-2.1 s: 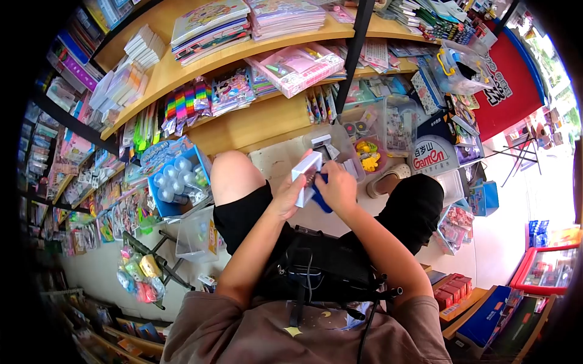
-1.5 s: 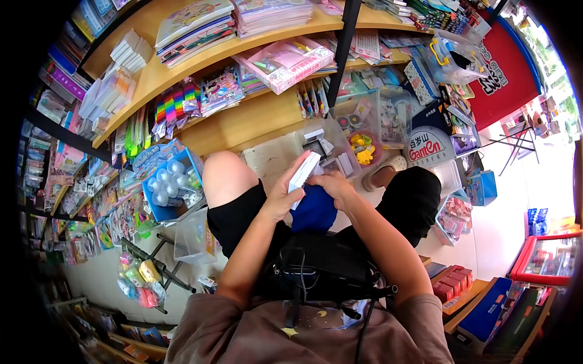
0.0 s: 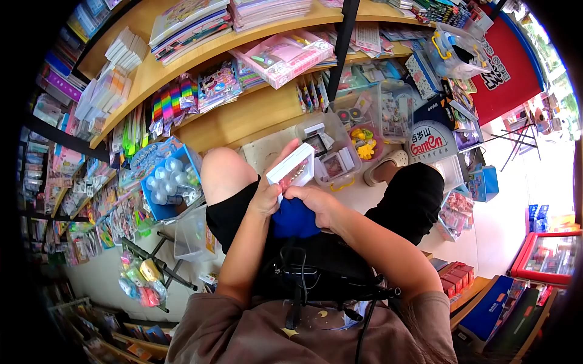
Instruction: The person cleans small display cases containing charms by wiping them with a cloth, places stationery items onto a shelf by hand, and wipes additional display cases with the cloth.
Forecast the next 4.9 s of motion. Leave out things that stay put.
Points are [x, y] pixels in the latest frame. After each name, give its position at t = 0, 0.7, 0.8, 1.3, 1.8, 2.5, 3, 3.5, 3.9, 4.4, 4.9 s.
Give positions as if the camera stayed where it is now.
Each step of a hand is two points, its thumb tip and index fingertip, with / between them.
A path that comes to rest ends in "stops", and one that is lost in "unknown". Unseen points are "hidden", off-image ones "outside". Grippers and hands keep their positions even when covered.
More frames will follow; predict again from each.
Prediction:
white display case with pink bracelet: [292, 169] [278, 159] [276, 158] [277, 155] [274, 160] [277, 169] [284, 160] [289, 163] [295, 167] [274, 156] [286, 159]
blue cleaning cloth: [295, 217] [313, 197] [305, 189] [285, 202] [326, 171] [324, 176] [326, 178] [293, 200] [288, 190] [339, 192] [284, 191]
right hand: [285, 194]/[279, 193] [317, 176]/[316, 180] [304, 178]/[309, 177] [279, 188]/[288, 185] [334, 152]/[344, 153] [322, 163]/[324, 155] [275, 163]/[279, 155] [285, 182]/[283, 177] [298, 194]/[291, 190] [348, 194]/[343, 191] [273, 179]/[272, 172]

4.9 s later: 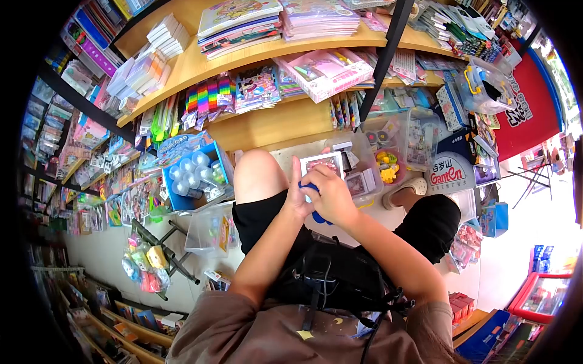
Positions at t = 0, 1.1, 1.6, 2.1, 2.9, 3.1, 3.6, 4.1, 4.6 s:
white display case with pink bracelet: [322, 173] [336, 184] [337, 186] [330, 188] [332, 183] [334, 194] [336, 189] [324, 179] [322, 174]
blue cleaning cloth: [316, 204] [332, 222] [334, 225] [336, 211] [352, 169] [341, 177] [353, 171] [344, 200] [329, 218]
left hand: [290, 156]/[328, 150] [309, 162]/[343, 162] [309, 164]/[346, 166] [309, 164]/[339, 168] [303, 159]/[339, 156] [314, 165]/[345, 168] [311, 165]/[341, 168] [295, 157]/[329, 151] [293, 157]/[322, 147]
right hand: [307, 190]/[307, 183] [322, 191]/[324, 187] [323, 201]/[323, 197] [334, 167]/[339, 165] [360, 154]/[363, 147] [324, 169]/[332, 162] [338, 150]/[349, 153] [349, 177]/[358, 180] [316, 202]/[327, 201]

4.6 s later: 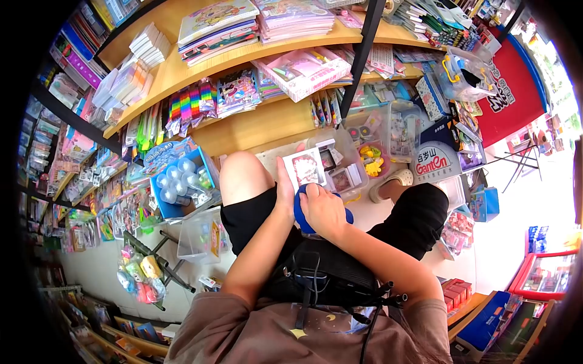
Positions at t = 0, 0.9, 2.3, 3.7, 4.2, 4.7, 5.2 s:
white display case with pink bracelet: [305, 170] [323, 181] [325, 178] [327, 195] [323, 198] [330, 184] [321, 184]
blue cleaning cloth: [314, 212] [360, 161] [350, 187] [351, 201] [343, 207] [368, 200] [354, 158]
left hand: [275, 155]/[303, 144] [291, 166]/[326, 158] [319, 206]/[328, 152] [325, 218]/[338, 167] [325, 216]/[335, 166] [309, 215]/[332, 154] [308, 207]/[328, 161]
right hand: [301, 197]/[311, 195] [355, 134]/[362, 135] [342, 168]/[346, 161] [340, 192]/[343, 184] [332, 194]/[334, 187] [362, 181]/[367, 178] [357, 155]/[366, 137]

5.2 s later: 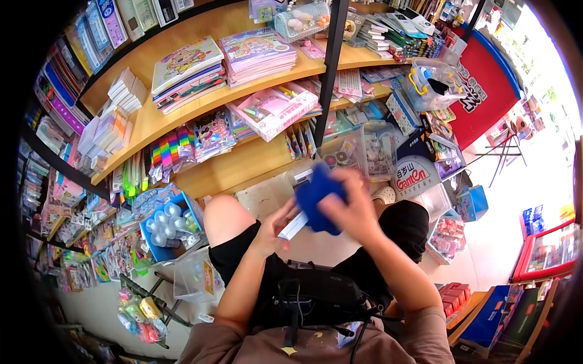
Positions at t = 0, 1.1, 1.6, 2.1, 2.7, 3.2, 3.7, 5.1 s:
white display case with pink bracelet: [295, 223] [290, 222] [272, 202] [280, 204] [287, 195] [292, 205] [284, 201] [142, 129]
blue cleaning cloth: [320, 198] [313, 220] [295, 259] [295, 206] [319, 220] [315, 212] [290, 221] [348, 234]
left hand: [284, 247]/[301, 200] [274, 204]/[288, 207] [256, 192]/[266, 192] [266, 204]/[280, 199] [275, 205]/[282, 201] [287, 206]/[293, 201] [286, 204]/[290, 199] [143, 128]/[149, 134]
right hand: [322, 196]/[329, 177] [309, 212]/[310, 197] [303, 266]/[295, 254] [295, 217]/[296, 201] [313, 210]/[317, 197] [312, 207]/[319, 198] [288, 225]/[291, 219] [341, 218]/[350, 215]

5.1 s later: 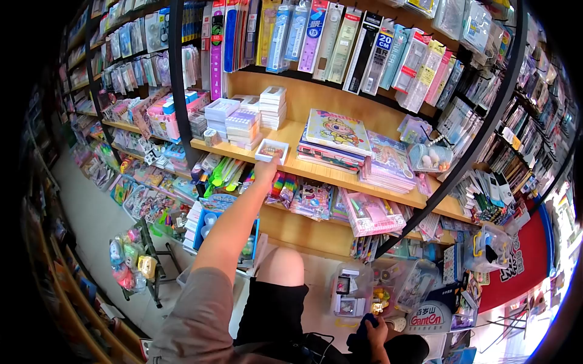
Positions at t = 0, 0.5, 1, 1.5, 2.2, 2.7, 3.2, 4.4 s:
blue cleaning cloth: [363, 335] [360, 334] [386, 329] [404, 311] [409, 308] [402, 295] [384, 280] [370, 274]
white display case with purple charm: [346, 306] [346, 306] [346, 306] [346, 306] [352, 300] [362, 292] [356, 280] [355, 291]
left hand: [278, 154]/[277, 162] [273, 171]/[274, 184] [331, 267]/[331, 265] [351, 313]/[360, 299] [358, 306]/[356, 288] [371, 280]/[372, 283] [369, 293]/[374, 273] [358, 303]/[370, 276]
right hand: [367, 321]/[374, 323] [368, 319]/[373, 320] [403, 313]/[403, 316] [421, 304]/[415, 309] [427, 305]/[422, 304] [414, 290]/[412, 289] [383, 278]/[386, 270] [369, 272]/[377, 275]

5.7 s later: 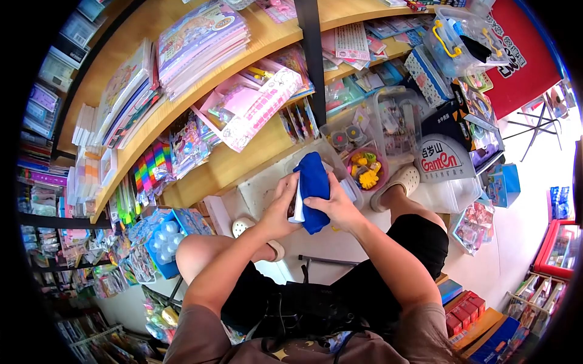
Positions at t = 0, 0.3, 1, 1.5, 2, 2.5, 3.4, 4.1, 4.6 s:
blue cleaning cloth: [313, 191] [315, 191] [343, 173] [328, 169] [317, 184] [324, 176] [325, 182] [318, 187] [342, 176]
white display case with purple charm: [297, 198] [298, 199] [306, 194] [320, 207] [304, 202] [318, 209] [308, 199] [303, 210] [307, 205]
left hand: [307, 220]/[299, 170] [307, 219]/[301, 171] [318, 219]/[306, 163] [327, 226]/[326, 182] [319, 212]/[316, 173] [325, 233]/[323, 183] [301, 177]/[307, 184] [302, 184]/[308, 197] [303, 182]/[313, 194]
right hand: [306, 198]/[313, 171] [308, 198]/[316, 172] [353, 158]/[348, 152] [325, 168]/[340, 159] [304, 202]/[325, 166] [321, 174]/[328, 169] [335, 167]/[314, 170] [311, 188]/[323, 169] [355, 156]/[344, 155]

